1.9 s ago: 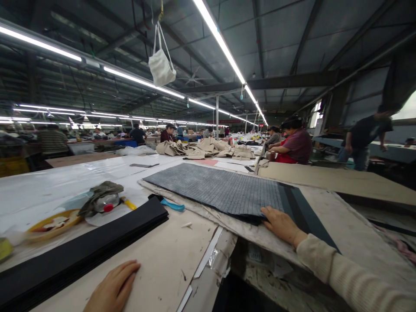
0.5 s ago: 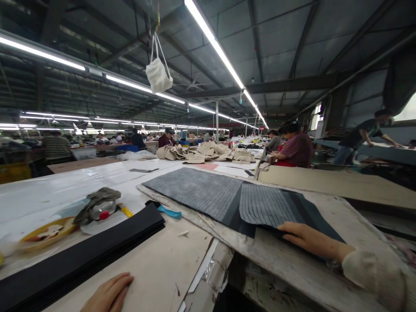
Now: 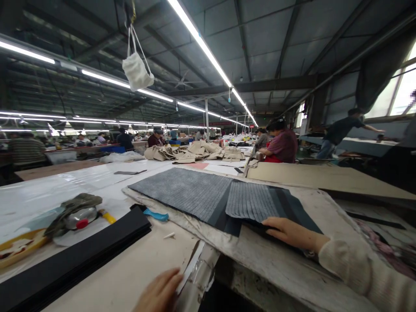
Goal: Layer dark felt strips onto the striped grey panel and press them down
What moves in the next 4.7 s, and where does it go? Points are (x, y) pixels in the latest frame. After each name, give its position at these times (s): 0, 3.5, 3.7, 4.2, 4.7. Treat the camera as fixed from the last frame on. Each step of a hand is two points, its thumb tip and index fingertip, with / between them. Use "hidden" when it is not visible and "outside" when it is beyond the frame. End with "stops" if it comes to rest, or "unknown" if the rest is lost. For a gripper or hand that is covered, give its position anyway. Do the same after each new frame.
fanned bunch of dark grey-striped panels: (270, 208) (249, 202) (249, 202) hidden hidden
fanned bunch of dark grey-striped panels: (211, 201) hidden outside stops
right hand: (268, 231)/(260, 226) (165, 234)/(162, 234) (168, 240)/(168, 244) (119, 238)/(123, 240) (37, 241)/(44, 241)

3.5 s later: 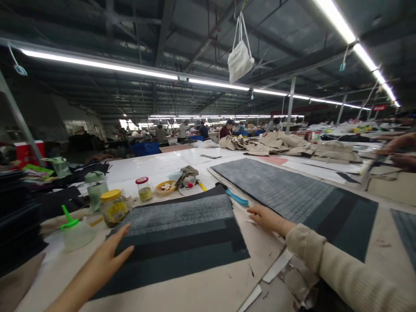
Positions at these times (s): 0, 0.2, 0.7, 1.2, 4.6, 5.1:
right hand: (250, 215)/(246, 215) (251, 222)/(251, 226) (215, 202)/(217, 205) (176, 186)/(178, 187) unknown

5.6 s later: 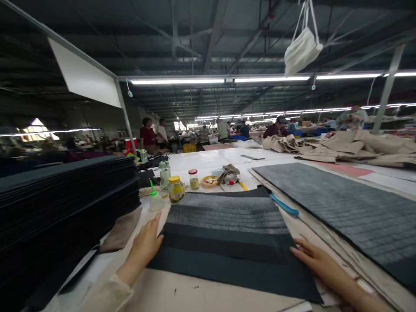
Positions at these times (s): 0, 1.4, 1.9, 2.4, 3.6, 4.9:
fanned bunch of dark grey-striped panels: (228, 241) (220, 232) stops
dark rectangular felt panel: (228, 258) hidden hidden (220, 308) (212, 307) (213, 311)
right hand: (294, 246)/(289, 239) (295, 262)/(287, 257) (299, 257)/(293, 260) unknown

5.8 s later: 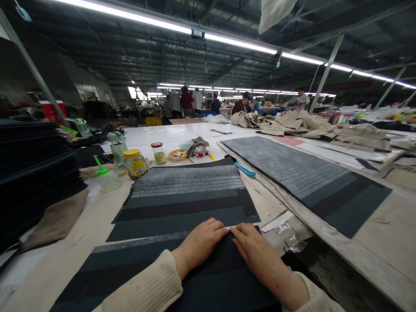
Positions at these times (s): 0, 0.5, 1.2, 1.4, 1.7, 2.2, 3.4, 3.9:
dark rectangular felt panel: (172, 276) (172, 277) (166, 280) (165, 283) (158, 287) (154, 288) (153, 288) (153, 280)
left hand: (223, 237)/(229, 236) (205, 237)/(211, 238) (186, 243)/(194, 241) (176, 244)/(184, 242) (170, 248)/(175, 247) (148, 252)/(157, 250) (94, 263)/(110, 258) (84, 270)/(101, 261)
right hand: (238, 238)/(233, 239) (226, 242)/(220, 242) (203, 244)/(196, 249) (202, 244)/(195, 248) (188, 246)/(180, 253) (172, 248)/(163, 255) (129, 259)/(123, 263) (108, 264)/(105, 268)

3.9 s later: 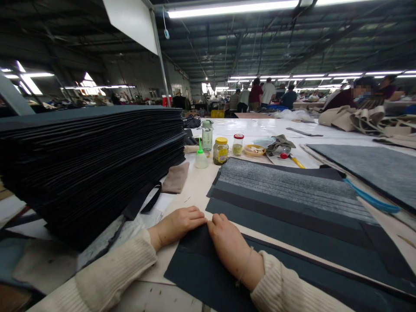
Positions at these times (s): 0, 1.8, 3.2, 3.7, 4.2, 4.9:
dark rectangular felt panel: (276, 279) (290, 296) (207, 232) stops
dark rectangular felt panel: hidden (321, 240) (324, 204) (311, 231) (296, 264) (299, 275)
left hand: (200, 225)/(207, 224) (189, 224)/(191, 220) (321, 194)/(316, 193) unknown

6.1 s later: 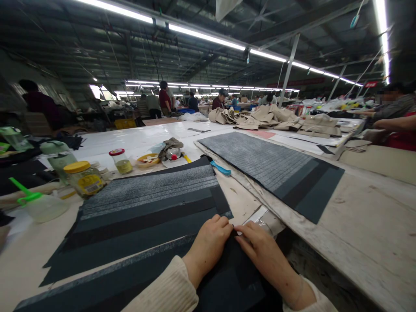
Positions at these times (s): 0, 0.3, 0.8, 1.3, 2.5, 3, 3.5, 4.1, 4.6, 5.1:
dark rectangular felt panel: (150, 282) (145, 284) (142, 299) (149, 303) outside outside outside outside outside outside
left hand: (228, 232)/(232, 235) (227, 230)/(230, 231) (212, 238)/(215, 241) (195, 244)/(203, 241) (156, 264)/(164, 258) (133, 274)/(143, 268) (104, 288)/(119, 280) (71, 302)/(92, 292) outside/(66, 306) outside
right hand: (240, 236)/(232, 227) (237, 234)/(226, 215) (235, 236)/(220, 232) (223, 241)/(216, 241) (182, 255)/(177, 265) (162, 263)/(156, 273) (147, 268)/(140, 278) (116, 283)/(107, 294) (86, 300)/(79, 309) outside

